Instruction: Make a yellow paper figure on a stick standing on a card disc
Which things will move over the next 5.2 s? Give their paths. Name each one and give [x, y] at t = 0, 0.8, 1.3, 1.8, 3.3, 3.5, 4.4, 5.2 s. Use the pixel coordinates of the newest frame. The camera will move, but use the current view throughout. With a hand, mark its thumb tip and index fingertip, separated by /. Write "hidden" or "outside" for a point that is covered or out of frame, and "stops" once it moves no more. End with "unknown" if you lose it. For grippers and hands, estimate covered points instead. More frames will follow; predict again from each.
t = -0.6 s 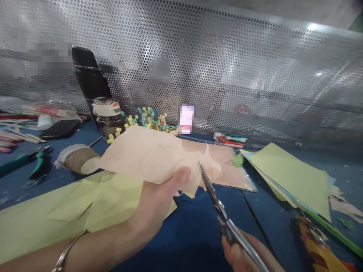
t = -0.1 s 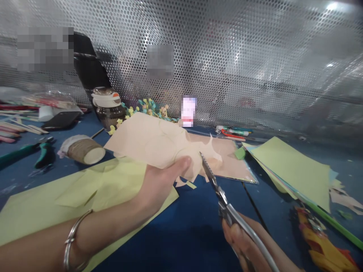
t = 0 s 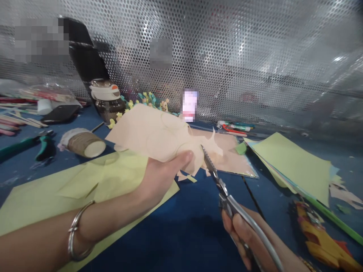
peach card sheet with traced circles: [158, 136] [162, 137] [165, 138] [167, 137] [178, 140] [179, 139] [182, 138] [189, 140]
left hand: [191, 153]/[188, 148] [195, 157]/[195, 152] [193, 157]/[193, 149] [191, 154]/[189, 144] [195, 159]/[189, 146] [194, 158]/[187, 144] [191, 156]/[186, 138] [197, 162]/[192, 145]
right hand: [229, 212]/[226, 229] [231, 212]/[228, 231] [229, 212]/[230, 235] [227, 214]/[230, 235] [229, 217]/[230, 231] [229, 220]/[233, 234] [229, 219]/[230, 233] [229, 217]/[238, 234]

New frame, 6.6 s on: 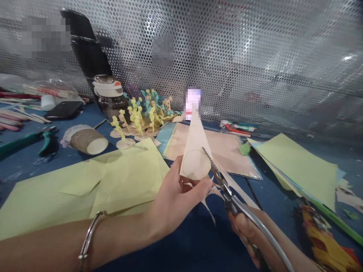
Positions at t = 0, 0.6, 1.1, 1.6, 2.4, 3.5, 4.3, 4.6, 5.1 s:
metal scissors with grey handles: [230, 198] [229, 208] [228, 204] [230, 203] [232, 203] stops
peach card sheet with traced circles: [197, 145] [192, 143] [193, 144] [201, 146] [205, 147] [210, 151] [212, 151] [214, 153] [217, 153]
peach card disc: hidden hidden hidden hidden hidden [188, 166] [192, 171] stops
left hand: [211, 178]/[201, 166] [200, 166]/[198, 177] [197, 164]/[196, 173] [202, 171]/[199, 183] [199, 168]/[200, 170] [194, 162]/[198, 175] [201, 165]/[200, 171] [203, 167]/[200, 175] [202, 168]/[200, 175]
right hand: [233, 215]/[232, 231] [229, 226]/[233, 241] [231, 221]/[242, 239] [238, 224]/[245, 237] [232, 221]/[245, 235] [234, 219]/[238, 234] [238, 219]/[240, 235] [238, 219]/[239, 234] [231, 220]/[244, 237]

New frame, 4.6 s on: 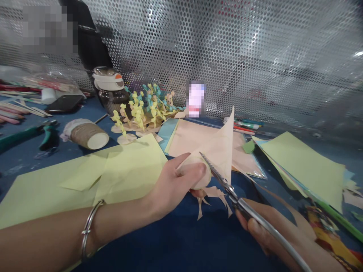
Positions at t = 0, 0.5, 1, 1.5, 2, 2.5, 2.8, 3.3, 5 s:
peach card sheet with traced circles: [220, 150] [223, 151] [223, 149] [225, 149] [226, 149] [226, 149] [225, 149] [226, 151] [210, 153]
peach card disc: [196, 171] [196, 170] [192, 162] [195, 164] [196, 166] [196, 166] [195, 165] [194, 162] [194, 169]
left hand: [208, 165]/[204, 172] [207, 165]/[204, 173] [202, 162]/[197, 174] [206, 165]/[202, 181] [208, 168]/[203, 186] [206, 168]/[203, 181] [206, 166]/[201, 179] [203, 167]/[199, 178] [205, 166]/[202, 182]
right hand: [245, 220]/[244, 234] [237, 220]/[249, 238] [240, 217]/[246, 235] [246, 219]/[243, 234] [240, 220]/[238, 227] [239, 221]/[239, 229] [238, 221]/[245, 234] [242, 218]/[246, 233] unknown

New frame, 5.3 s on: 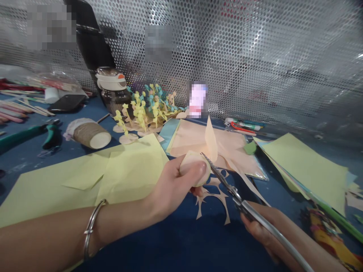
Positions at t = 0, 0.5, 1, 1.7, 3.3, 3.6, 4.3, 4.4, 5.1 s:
peach card sheet with traced circles: [213, 153] [209, 155] [214, 165] [217, 174] stops
peach card disc: [195, 168] [195, 167] [193, 166] [198, 173] [201, 176] [201, 176] [198, 174] stops
left hand: [205, 163]/[203, 180] [205, 161]/[201, 179] [200, 161]/[198, 174] [208, 167]/[205, 180] [209, 168]/[205, 177] [209, 168]/[205, 177] [208, 168]/[204, 176] [209, 168]/[203, 176] [209, 169]/[207, 180]
right hand: [242, 220]/[249, 238] [240, 219]/[256, 237] [240, 220]/[251, 236] [245, 221]/[244, 233] [253, 219]/[249, 235] unknown

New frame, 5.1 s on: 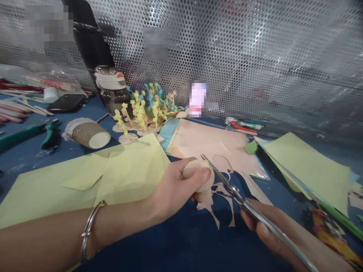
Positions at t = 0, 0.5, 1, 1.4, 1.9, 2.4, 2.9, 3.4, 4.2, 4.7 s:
metal scissors with grey handles: [242, 202] [243, 203] [244, 205] [244, 206] [244, 205] [244, 206] [243, 206] [251, 190] [259, 173] [259, 173]
peach card sheet with traced circles: [219, 175] [219, 175] [219, 175] [219, 175] [219, 175] [219, 175] [219, 175] [219, 175] [219, 175] [212, 155]
peach card disc: [199, 175] [199, 175] [197, 175] [195, 175] [194, 175] [194, 175] [194, 175] [197, 184] [190, 154] hidden
left hand: [209, 169]/[207, 181] [209, 170]/[207, 181] [209, 173]/[206, 182] [207, 177]/[203, 187] [206, 179]/[202, 188] [206, 180]/[203, 188] [206, 178]/[205, 187] [208, 185]/[206, 197] [195, 147]/[193, 163] [213, 145]/[207, 147]
right hand: [251, 220]/[250, 234] [243, 218]/[250, 234] [249, 226]/[254, 242] [251, 227]/[254, 241] [251, 227]/[255, 244] [251, 226]/[255, 243] [248, 224]/[257, 241] unknown

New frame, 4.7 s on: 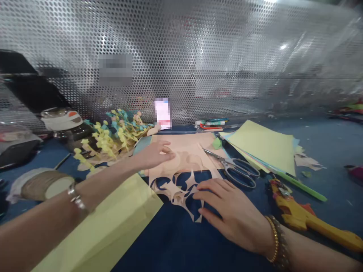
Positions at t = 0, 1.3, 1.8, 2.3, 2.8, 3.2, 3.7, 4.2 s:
peach card sheet with traced circles: [179, 166] [180, 157] stops
peach card disc: hidden hidden [188, 189] [192, 183] stops
small square yellow paper sheet: [108, 214] [108, 214] [108, 214] [108, 214] [108, 214] [110, 213] [103, 196] [126, 159]
right hand: [203, 207]/[193, 200] [204, 206]/[193, 198] [201, 212]/[188, 198] [199, 216]/[190, 192] [199, 219]/[190, 199] [200, 221]/[190, 201] [199, 219]/[189, 200] [201, 211]/[191, 196]

